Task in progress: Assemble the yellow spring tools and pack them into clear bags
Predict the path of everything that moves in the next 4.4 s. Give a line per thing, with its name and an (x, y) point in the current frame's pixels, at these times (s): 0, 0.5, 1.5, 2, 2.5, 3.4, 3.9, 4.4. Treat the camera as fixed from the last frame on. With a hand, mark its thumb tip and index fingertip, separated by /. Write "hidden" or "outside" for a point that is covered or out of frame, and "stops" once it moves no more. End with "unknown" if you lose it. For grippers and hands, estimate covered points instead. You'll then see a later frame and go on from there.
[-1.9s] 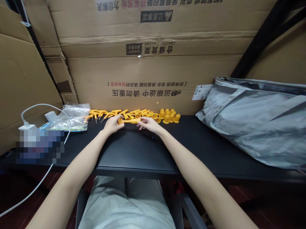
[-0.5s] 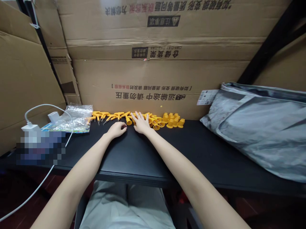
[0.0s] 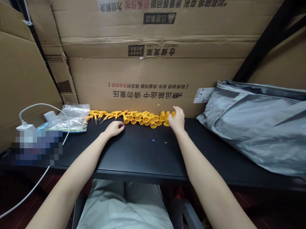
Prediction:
yellow T-handle corkscrew: (112, 115) (112, 115) (114, 115) (113, 116) (111, 122) (113, 131) (124, 130) (124, 129)
yellow plastic sleeve cap: (167, 122) (167, 122) (159, 125) (159, 126) (155, 126) (144, 126) (140, 128) (141, 128)
left hand: (123, 127)/(125, 128) (123, 127)/(125, 128) (114, 116)/(117, 113) (114, 119)/(117, 119) (115, 112)/(116, 114) (119, 132)/(112, 127) (122, 131)/(120, 130) (123, 130)/(120, 129)
right hand: (171, 114)/(173, 107) (165, 123)/(167, 119) (156, 131)/(159, 128) (156, 131)/(159, 128) (152, 131)/(155, 129) (143, 130)/(143, 127) (142, 131)/(138, 126) (143, 130)/(140, 126)

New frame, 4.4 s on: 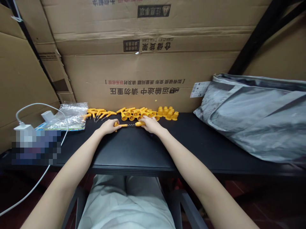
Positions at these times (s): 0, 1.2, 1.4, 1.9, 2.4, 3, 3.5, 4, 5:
yellow T-handle corkscrew: (122, 126) (124, 123) (124, 123) (124, 122) (124, 122) (123, 121) (123, 122) (123, 122) (128, 116)
yellow plastic sleeve cap: (140, 124) (136, 122) (135, 122) (136, 121) (135, 121) (134, 120) (134, 121) (135, 121) (140, 116)
left hand: (121, 126)/(119, 126) (121, 126)/(122, 122) (121, 126)/(122, 122) (122, 124)/(122, 120) (122, 124)/(122, 120) (122, 124)/(121, 119) (124, 124)/(122, 120) (124, 125)/(122, 120) (125, 124)/(124, 113)
right hand: (142, 126)/(138, 122) (137, 126)/(134, 119) (136, 125)/(136, 121) (139, 112)/(139, 126) (136, 119)/(138, 125) (136, 123)/(136, 118) (136, 118)/(137, 123) (136, 116)/(138, 124) (143, 111)/(142, 115)

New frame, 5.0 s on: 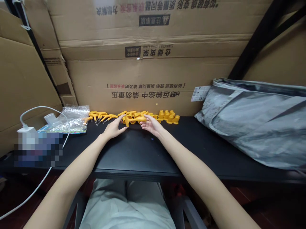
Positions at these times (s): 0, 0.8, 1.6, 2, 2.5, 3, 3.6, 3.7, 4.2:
yellow T-handle corkscrew: (129, 120) (131, 107) (128, 113) hidden hidden hidden hidden hidden hidden
yellow plastic sleeve cap: (141, 119) (134, 112) hidden hidden hidden hidden hidden hidden hidden
yellow plastic sleeve cap: (170, 120) (170, 120) (170, 120) (170, 120) (170, 119) (163, 122) (160, 125) (155, 127) (141, 129)
left hand: (126, 127)/(125, 116) (123, 127)/(124, 128) (123, 127)/(124, 129) (123, 128)/(124, 129) (123, 128)/(124, 129) (122, 126)/(123, 127) (118, 128)/(120, 120) (118, 127)/(119, 120) (113, 126)/(112, 120)
right hand: (144, 115)/(143, 119) (130, 112)/(131, 108) (124, 118)/(126, 115) (148, 111)/(148, 105) (170, 120)/(169, 116) (159, 125)/(163, 122) (156, 130)/(159, 129) (152, 131)/(155, 130) (138, 133)/(142, 131)

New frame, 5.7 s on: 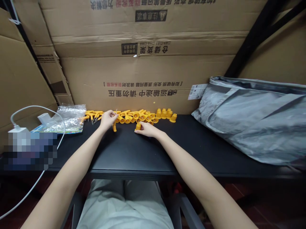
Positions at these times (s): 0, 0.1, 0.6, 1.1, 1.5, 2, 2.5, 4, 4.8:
yellow T-handle corkscrew: (115, 122) (116, 124) (120, 128) (117, 129) (120, 127) (121, 126) (123, 124) stops
yellow plastic sleeve cap: (138, 127) (138, 127) (138, 127) (139, 127) (140, 124) (139, 124) (135, 123) (135, 122) (134, 120)
left hand: (118, 115)/(116, 117) (120, 118)/(119, 120) (125, 129)/(125, 129) (118, 130)/(113, 127) (120, 129)/(118, 129) (121, 128)/(118, 128) (124, 127)/(123, 122) (121, 127)/(122, 123) (123, 125)/(122, 121)
right hand: (135, 132)/(139, 129) (135, 131)/(139, 129) (135, 132)/(139, 129) (136, 131)/(139, 128) (142, 127)/(140, 123) (141, 127)/(138, 123) (136, 125)/(132, 121) (136, 127)/(137, 123) (136, 120)/(136, 119)

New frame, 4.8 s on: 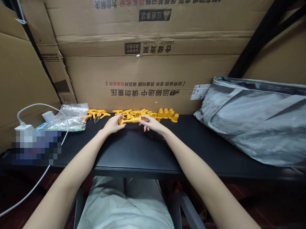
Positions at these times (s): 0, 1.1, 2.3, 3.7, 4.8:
yellow T-handle corkscrew: (125, 121) (125, 122) (126, 121) (131, 105) hidden
yellow plastic sleeve cap: (136, 120) (136, 121) (135, 121) (135, 111) hidden
right hand: (138, 120)/(138, 119) (138, 120)/(140, 123) (136, 120)/(139, 123) (135, 114)/(134, 108) (173, 120)/(170, 119)

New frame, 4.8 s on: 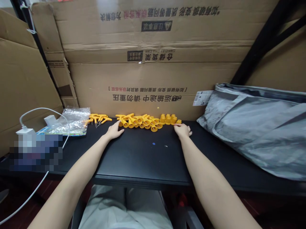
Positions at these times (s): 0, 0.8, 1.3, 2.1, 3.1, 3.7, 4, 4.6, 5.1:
yellow T-handle corkscrew: (106, 119) (106, 119) (106, 119) (116, 124) (126, 128) stops
yellow plastic sleeve cap: (178, 123) (168, 110) (153, 115) (142, 122) (136, 129) stops
left hand: (123, 129)/(122, 120) (125, 126)/(124, 120) (107, 123)/(108, 122) (119, 125)/(120, 125) (128, 130)/(128, 126) (124, 130)/(126, 125) (125, 130)/(125, 125) (127, 130)/(126, 125) (127, 130)/(125, 125)
right hand: (175, 126)/(173, 125) (163, 115)/(160, 113) (151, 121)/(147, 119) (141, 126)/(140, 120) (137, 132)/(134, 127) (139, 131)/(135, 126) (138, 129)/(136, 125) (140, 120)/(141, 125) (138, 125)/(141, 128)

